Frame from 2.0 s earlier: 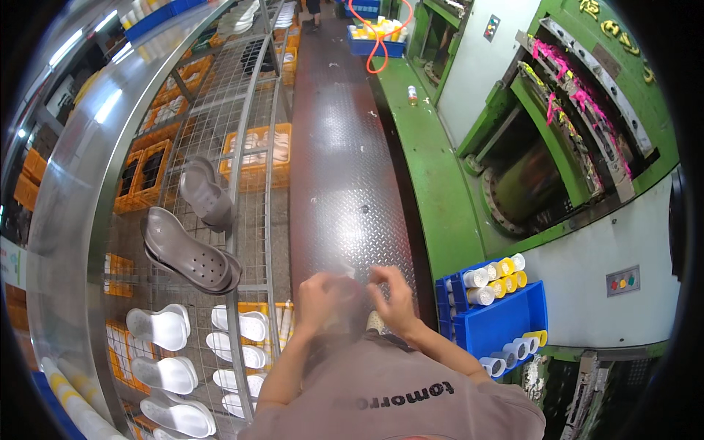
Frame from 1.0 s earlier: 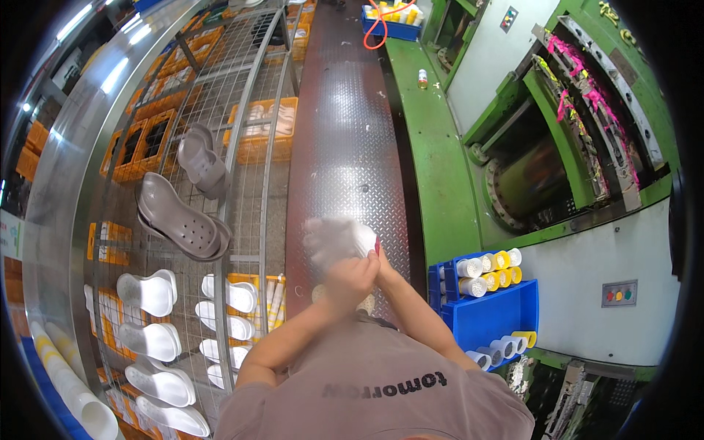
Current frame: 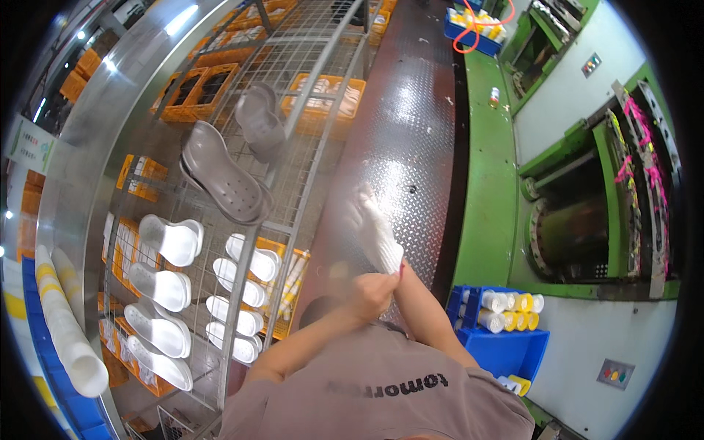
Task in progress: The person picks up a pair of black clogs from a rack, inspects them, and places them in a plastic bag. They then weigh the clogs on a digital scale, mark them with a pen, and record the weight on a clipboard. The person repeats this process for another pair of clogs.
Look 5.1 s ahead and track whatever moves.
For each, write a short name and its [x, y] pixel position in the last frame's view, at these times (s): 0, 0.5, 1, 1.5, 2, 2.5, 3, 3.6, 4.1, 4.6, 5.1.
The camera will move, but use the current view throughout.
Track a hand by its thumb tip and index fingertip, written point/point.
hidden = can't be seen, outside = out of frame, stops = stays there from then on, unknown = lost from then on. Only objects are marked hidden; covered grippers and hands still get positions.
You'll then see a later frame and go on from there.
stacked grey clogs: [223, 174] [223, 174] [228, 184] [235, 213] [237, 189] [304, 149] [355, 171] [334, 188] [335, 243] [293, 307] [270, 374]
stacked grey clogs: [261, 121] [255, 118] [257, 118] [232, 150] [260, 155] [358, 166] [412, 203] [394, 217] [404, 270] [367, 306] [336, 386]
left hand: [397, 288]/[398, 279] [224, 208]/[203, 213] [222, 201]/[211, 208] [213, 213]/[223, 212] [221, 209]/[225, 207] [282, 178]/[284, 163] [330, 190]/[337, 169] [299, 206]/[304, 187] [302, 264]/[300, 236] [280, 340]/[274, 319] [268, 396]/[263, 380]
right hand: [365, 197]/[363, 186] [262, 122]/[273, 126] [271, 124]/[269, 132] [240, 152]/[233, 158] [274, 153]/[266, 156] [377, 194]/[366, 190] [430, 238]/[408, 223] [407, 240]/[398, 236] [419, 283]/[404, 275] [384, 327]/[371, 323] [350, 390]/[337, 389]

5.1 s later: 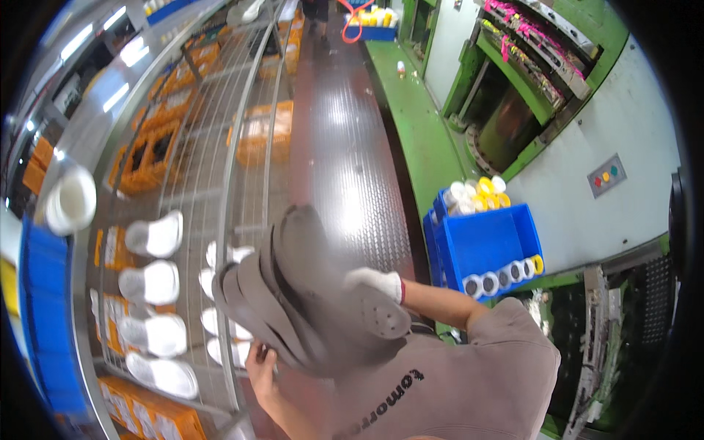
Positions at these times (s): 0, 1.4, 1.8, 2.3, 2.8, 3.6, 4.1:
stacked grey clogs: [262, 308] outside outside outside outside outside outside
stacked grey clogs: [330, 291] [333, 424] outside outside outside outside outside
left hand: [271, 351]/[263, 337] outside outside outside outside outside [331, 437]/[325, 428]
right hand: [344, 289]/[332, 293] [352, 434]/[342, 432] outside outside outside outside [471, 361]/[469, 361]

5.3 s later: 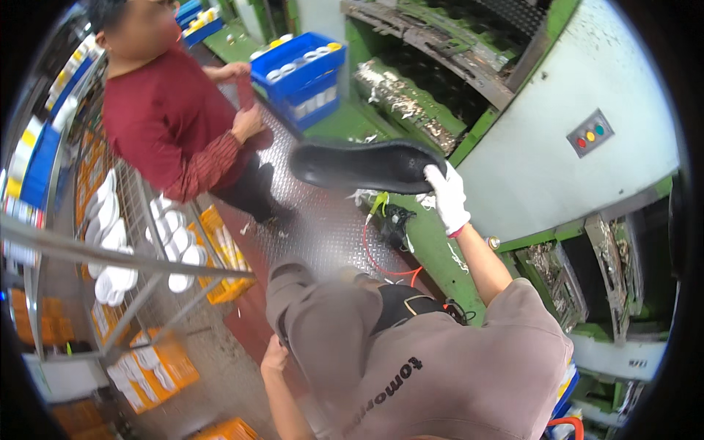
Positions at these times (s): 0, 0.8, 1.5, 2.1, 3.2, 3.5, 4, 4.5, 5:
stacked grey clogs: [290, 313] [268, 351] [237, 366] [218, 399] [166, 401] [153, 390] [120, 329] [101, 271] [95, 218]
stacked grey clogs: [330, 341] [293, 357] [257, 380] [239, 408] [176, 404] [163, 394] [125, 339] [103, 281] [89, 244]
black clog: [366, 166] [286, 352] [208, 414] [178, 414] [153, 394] [145, 388] [110, 337] [85, 274] [83, 211]
left hand: [295, 342]/[293, 328] [293, 382]/[286, 370] [250, 406]/[248, 394] [226, 426]/[234, 415] [176, 413]/[177, 408] [159, 402]/[162, 397] [116, 345]/[123, 337] [96, 284]/[104, 281] [88, 229]/[95, 228]
right hand: [428, 171]/[425, 158] [273, 297]/[255, 289] [213, 386]/[198, 366] [175, 385]/[163, 360] [154, 385]/[157, 384] [145, 378]/[146, 376] [112, 331]/[116, 323] [90, 270]/[92, 265] [87, 198]/[88, 200]

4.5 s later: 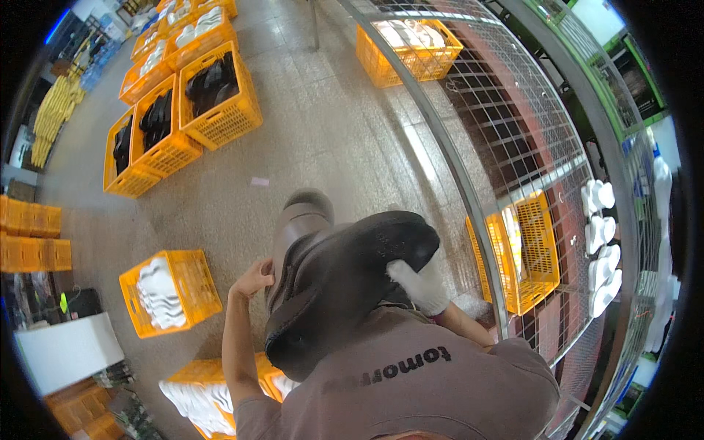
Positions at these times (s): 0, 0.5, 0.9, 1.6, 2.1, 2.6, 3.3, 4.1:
stacked grey clogs: [297, 233] [266, 94] [255, 19] outside outside outside outside outside
stacked grey clogs: [303, 269] [243, 164] [240, 57] outside outside outside outside outside
black clog: [347, 286] [288, 27] outside outside outside outside outside hidden
left hand: [278, 280]/[286, 262] [240, 84]/[247, 93] [230, 13]/[235, 23] outside outside outside outside outside
right hand: [392, 269]/[389, 238] [337, 2]/[320, 9] outside outside outside outside outside outside

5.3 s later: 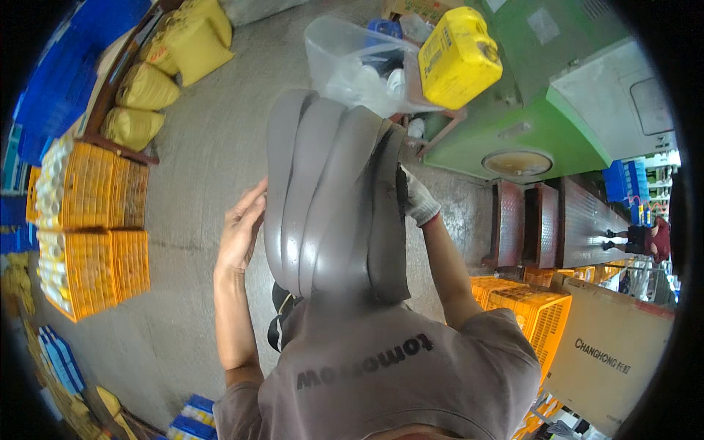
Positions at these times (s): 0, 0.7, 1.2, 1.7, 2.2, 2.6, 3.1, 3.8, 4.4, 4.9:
stacked grey clogs: [299, 198] [339, 85] [338, 111] [338, 111] [338, 111] hidden hidden hidden hidden hidden
stacked grey clogs: [361, 209] [362, 98] [361, 103] [361, 103] [361, 103] hidden hidden hidden hidden hidden
black clog: [400, 187] [383, 138] [400, 154] [341, 151] [161, 225] [104, 325] [65, 328] [42, 263] [42, 263] [33, 239]
left hand: [265, 199]/[270, 183] [329, 55]/[331, 64] [301, 144]/[302, 149] [273, 201]/[275, 207] [148, 284]/[157, 273] [113, 365]/[115, 364] [89, 378]/[90, 375] [56, 352]/[57, 348] [58, 344]/[61, 344] [63, 343]/[65, 344]
right hand: [388, 186]/[382, 163] [396, 104]/[397, 107] [400, 118]/[395, 127] [343, 109]/[342, 118] [139, 181]/[140, 179] [75, 305]/[75, 303] [64, 343]/[62, 334] [48, 351]/[51, 351] [42, 271]/[42, 266] [36, 249]/[36, 245]

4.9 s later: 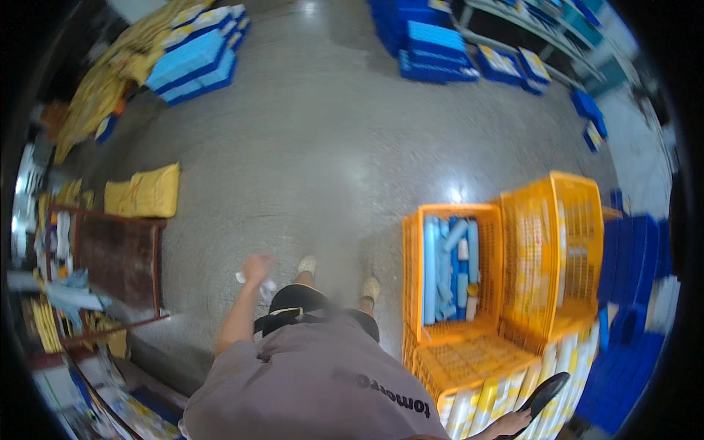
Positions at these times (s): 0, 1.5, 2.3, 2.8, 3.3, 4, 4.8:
black clog: [536, 404] [105, 135] [67, 169] [62, 188] [44, 210] [42, 238] [42, 238]
left hand: [273, 260]/[271, 258] [110, 133]/[114, 138] [69, 165]/[71, 170] [64, 180]/[66, 189] [49, 204]/[49, 211] [56, 226]/[57, 234] [41, 230]/[43, 235]

